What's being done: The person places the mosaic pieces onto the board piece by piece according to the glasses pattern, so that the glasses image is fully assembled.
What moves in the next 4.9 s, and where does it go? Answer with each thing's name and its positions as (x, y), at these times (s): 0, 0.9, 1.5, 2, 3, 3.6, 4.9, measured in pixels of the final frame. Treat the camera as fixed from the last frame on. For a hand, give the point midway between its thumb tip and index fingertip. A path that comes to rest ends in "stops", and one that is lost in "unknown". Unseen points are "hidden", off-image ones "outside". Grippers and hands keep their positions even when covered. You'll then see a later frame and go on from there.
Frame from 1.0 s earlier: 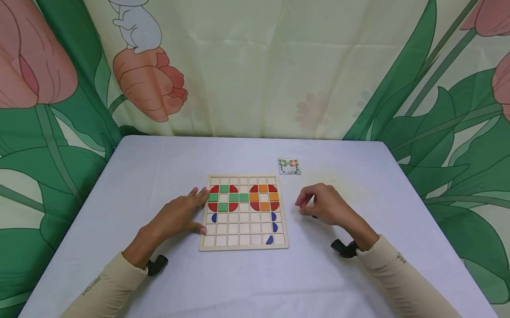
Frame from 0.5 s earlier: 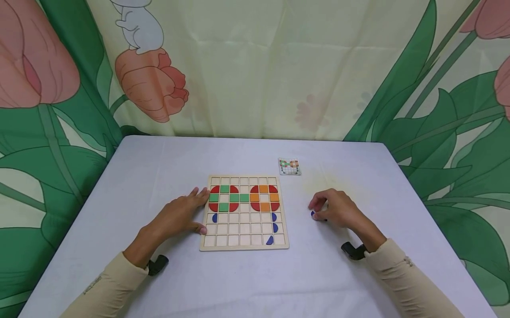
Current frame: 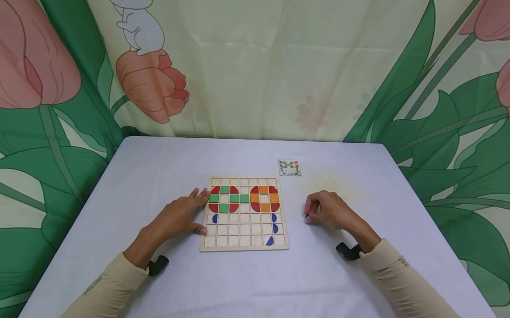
blue semicircle mosaic piece: (307, 216) (255, 220) (224, 225) (213, 229) stops
right hand: (309, 219) (258, 221) (226, 225) (215, 229) (215, 228) (231, 221) (306, 211)

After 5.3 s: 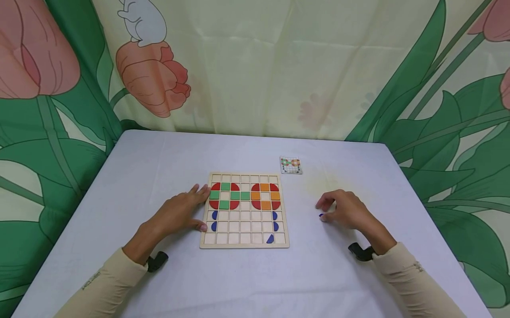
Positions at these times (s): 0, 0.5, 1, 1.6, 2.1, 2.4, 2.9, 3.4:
blue semicircle mosaic piece: (322, 216) (319, 214) (300, 211) (264, 222) (242, 229) (229, 233) (219, 235) hidden
right hand: (323, 214) (322, 216) (300, 215) (268, 225) (246, 232) (231, 235) (220, 237) unknown

